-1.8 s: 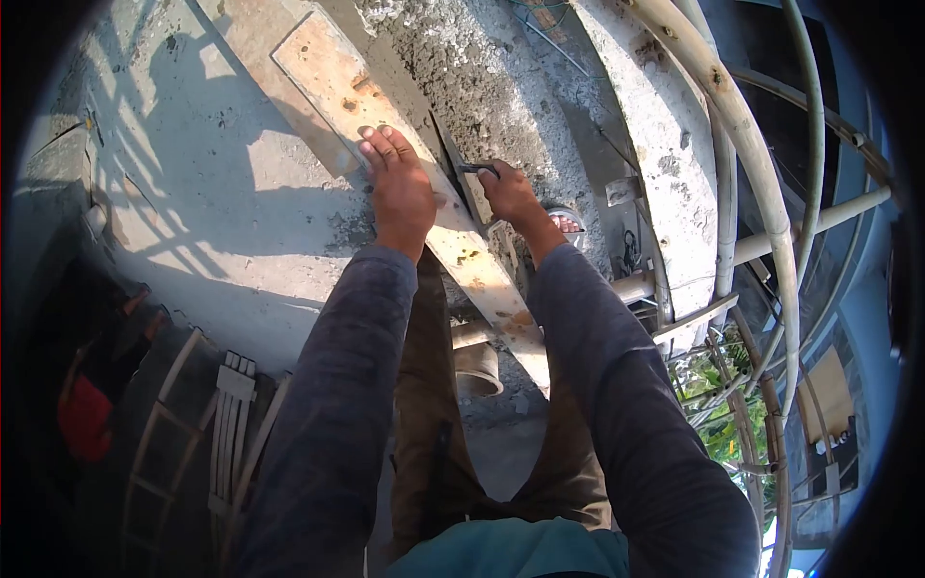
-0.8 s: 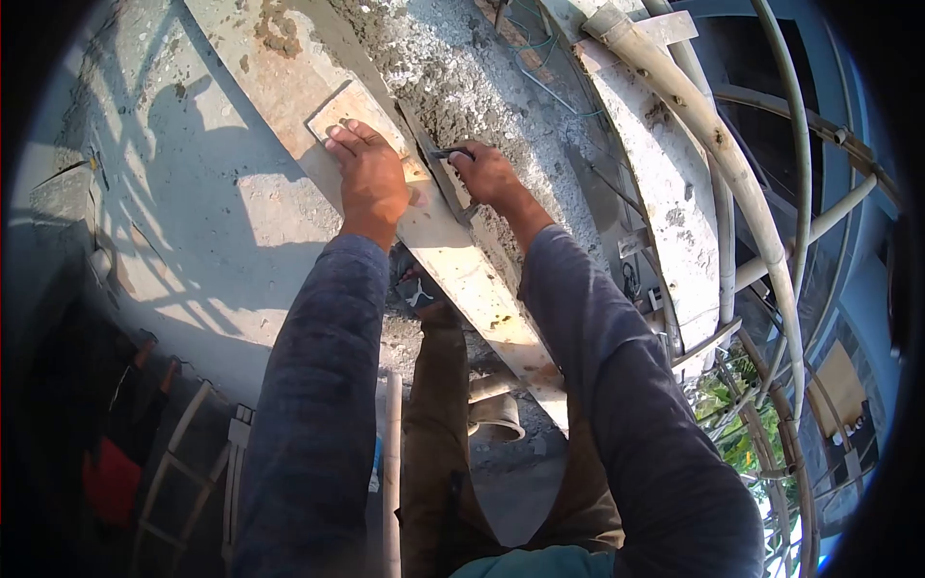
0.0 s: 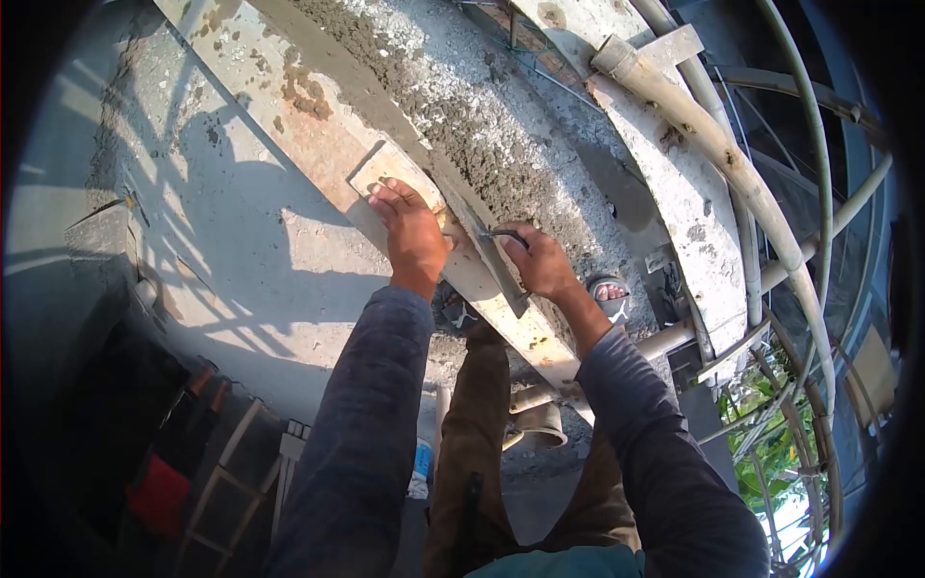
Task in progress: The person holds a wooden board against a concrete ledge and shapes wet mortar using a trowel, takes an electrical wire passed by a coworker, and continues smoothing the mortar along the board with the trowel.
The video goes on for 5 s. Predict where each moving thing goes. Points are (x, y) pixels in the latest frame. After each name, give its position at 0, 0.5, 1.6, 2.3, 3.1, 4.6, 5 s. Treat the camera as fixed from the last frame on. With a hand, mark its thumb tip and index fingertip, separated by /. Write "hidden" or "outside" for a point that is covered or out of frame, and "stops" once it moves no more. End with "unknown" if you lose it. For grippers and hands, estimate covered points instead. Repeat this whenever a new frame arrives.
metal plastering trowel: (488, 246) (497, 247) (587, 367) (635, 432) outside (718, 550) outside
left hand: (456, 236)/(391, 182) (455, 236)/(392, 179) (449, 235)/(395, 181) (524, 322)/(485, 274) (374, 391)/(340, 356) (691, 553)/(684, 545) (482, 547)/(475, 530)
right hand: (500, 229)/(497, 218) (513, 234)/(512, 228) (596, 371)/(595, 363) (651, 429)/(643, 415) outside (690, 557)/(704, 548) outside

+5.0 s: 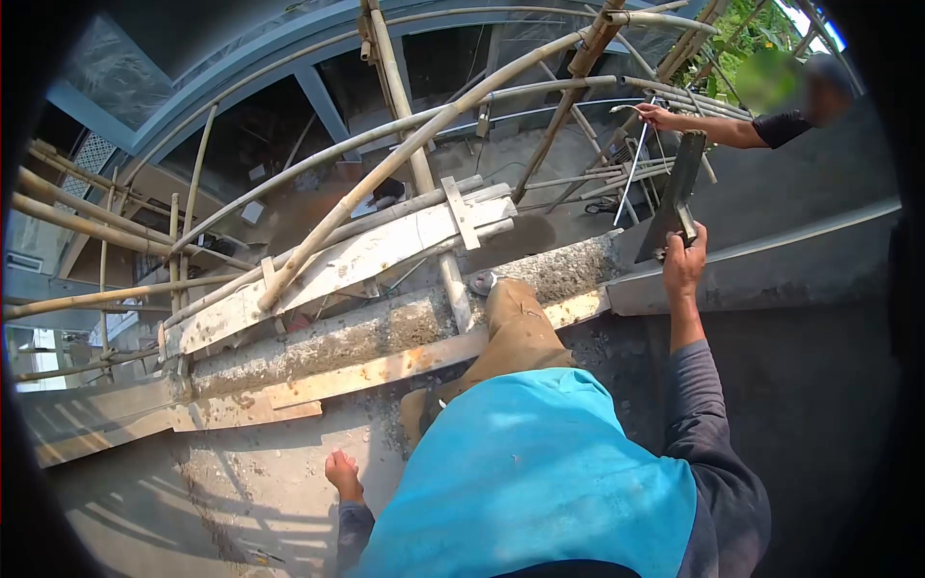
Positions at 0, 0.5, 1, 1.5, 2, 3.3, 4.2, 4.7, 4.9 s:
metal plastering trowel: (676, 199) (816, 286) (819, 345) (803, 355) (798, 354) hidden hidden hidden hidden
left hand: (338, 442)/(343, 443) (340, 379)/(341, 380) (505, 101)/(492, 103) (490, 189)/(455, 199) (529, 188)/(500, 202) (502, 105)/(499, 103) (507, 106)/(500, 106) (506, 100)/(504, 103) (502, 99)/(501, 103)
right hand: (672, 231)/(680, 224) (799, 270)/(816, 278) (796, 291)/(807, 299) (775, 289)/(782, 295) (750, 272)/(754, 276) (647, 127)/(641, 129) stops

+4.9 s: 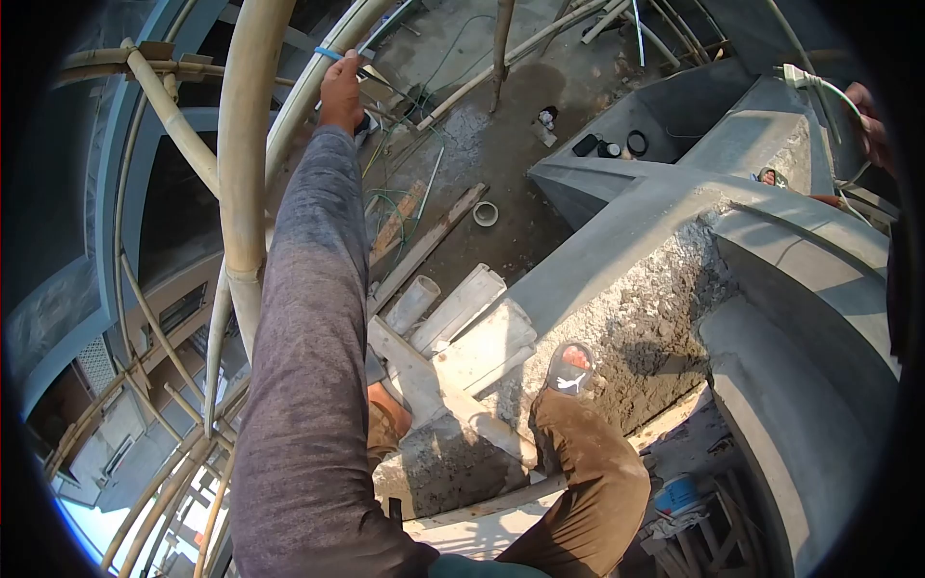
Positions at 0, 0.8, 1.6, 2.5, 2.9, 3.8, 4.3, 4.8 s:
electrical cord with cream socket box: (370, 72) outside hidden hidden hidden hidden hidden hidden
left hand: (348, 46)/(355, 51) outside unknown

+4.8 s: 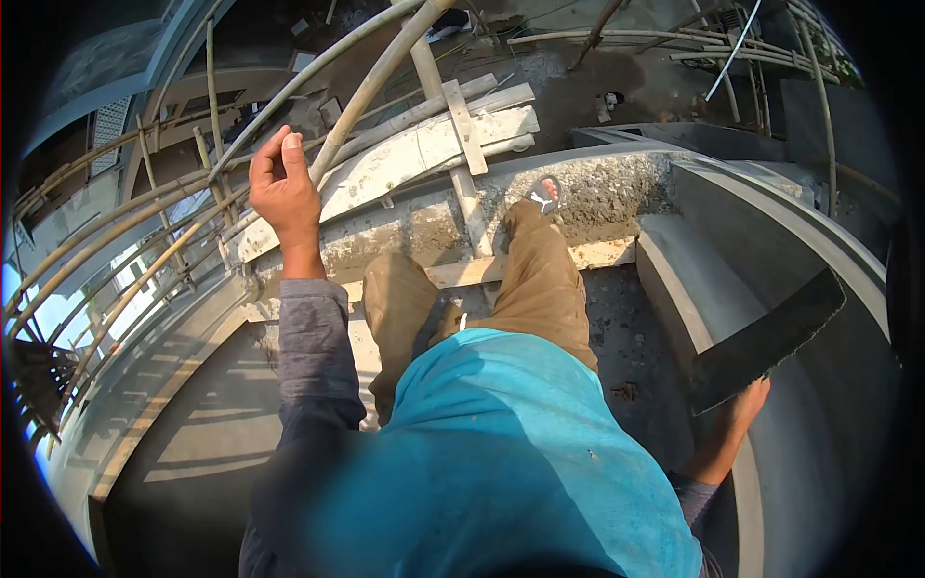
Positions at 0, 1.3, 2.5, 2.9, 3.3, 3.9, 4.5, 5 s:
metal plastering trowel: (766, 342) (438, 365) (441, 225) (430, 225) (429, 222) (437, 231) (430, 226) (425, 229)
left hand: (289, 138)/(286, 130) (364, 357)/(371, 356) (440, 343)/(436, 353) stops
right hand: (757, 353)/(745, 345) (429, 374)/(447, 367) (446, 227)/(447, 220) (434, 227)/(433, 223) (434, 223)/(434, 217) (439, 236)/(442, 232) (434, 230)/(437, 220) (430, 236)/(433, 228)

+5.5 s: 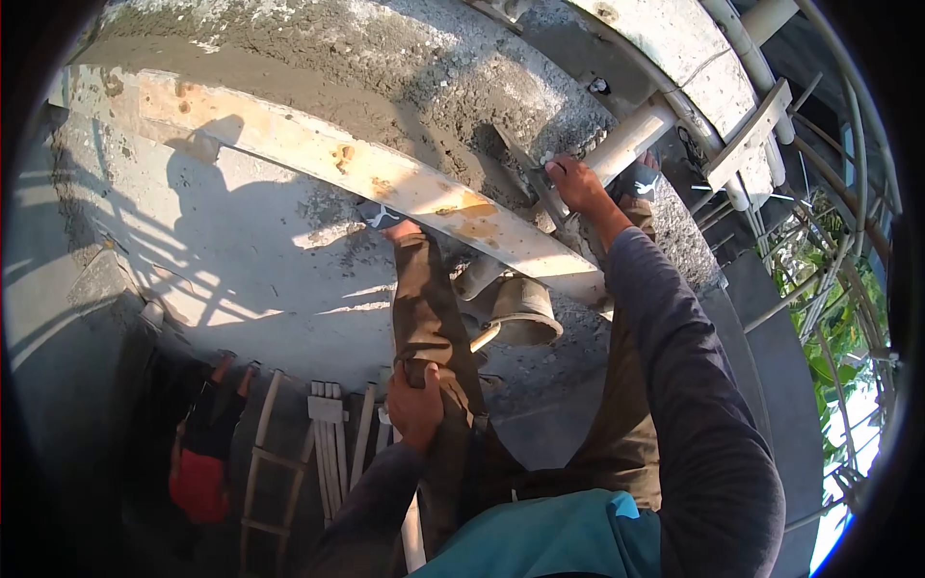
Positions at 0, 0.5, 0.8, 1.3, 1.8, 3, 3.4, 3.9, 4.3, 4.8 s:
metal plastering trowel: (529, 173) (493, 177) (499, 167) (511, 188) (497, 181) (470, 152) (517, 189) (395, 151) (571, 195) (665, 282)
left hand: (433, 364)/(398, 360) (432, 365)/(397, 360) (433, 363)/(398, 359) (433, 363)/(397, 359) (429, 363)/(394, 359) (427, 366)/(394, 362) (431, 367)/(398, 362) (430, 367)/(396, 363) (431, 363)/(396, 362) (502, 320)/(429, 288)
right hand: (549, 161)/(551, 163) (511, 160)/(515, 161) (519, 153)/(522, 150) (522, 171)/(526, 166) (511, 166)/(518, 165) (474, 135)/(480, 132) (524, 170)/(528, 166) (418, 131)/(421, 127) (593, 187)/(599, 172) (687, 270)/(684, 261)

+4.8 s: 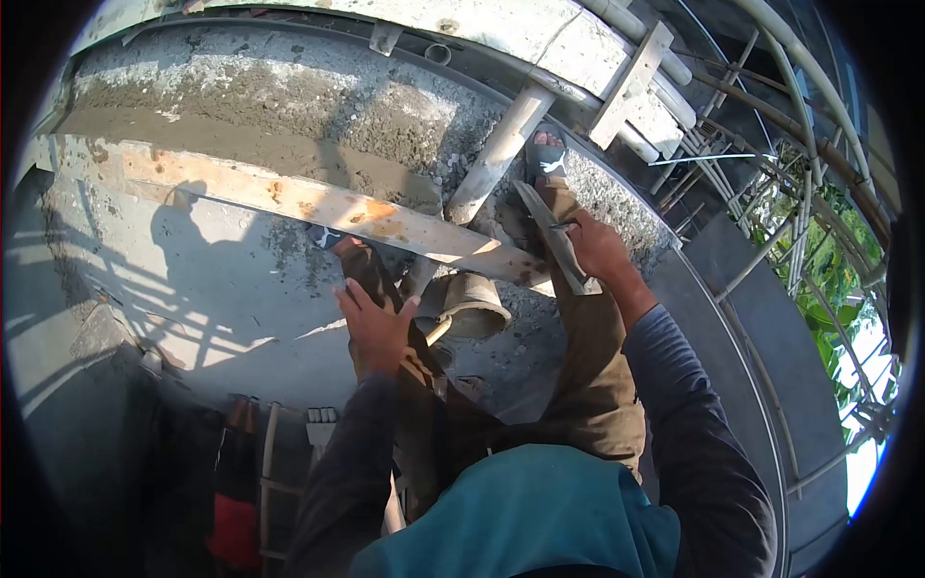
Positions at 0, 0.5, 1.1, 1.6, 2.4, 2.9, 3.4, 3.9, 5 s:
metal plastering trowel: (556, 238) (563, 201) (670, 176) (648, 187) (688, 329) (610, 305) (552, 276) (523, 234) (548, 267)
left hand: (411, 297)/(346, 278) (404, 213)/(333, 192) (420, 217)/(361, 199) (423, 216)/(362, 201) (426, 228)/(358, 205) (428, 205)/(361, 207) (429, 188)/(363, 210) (431, 191)/(364, 210) (424, 194)/(364, 214)
right hand: (574, 222)/(575, 215) (591, 197)/(583, 192) (698, 168)/(680, 158) (679, 178)/(659, 165) (708, 337)/(703, 314) (631, 306)/(624, 293) (565, 266)/(564, 262) (537, 229)/(536, 228) (555, 255)/(554, 252)

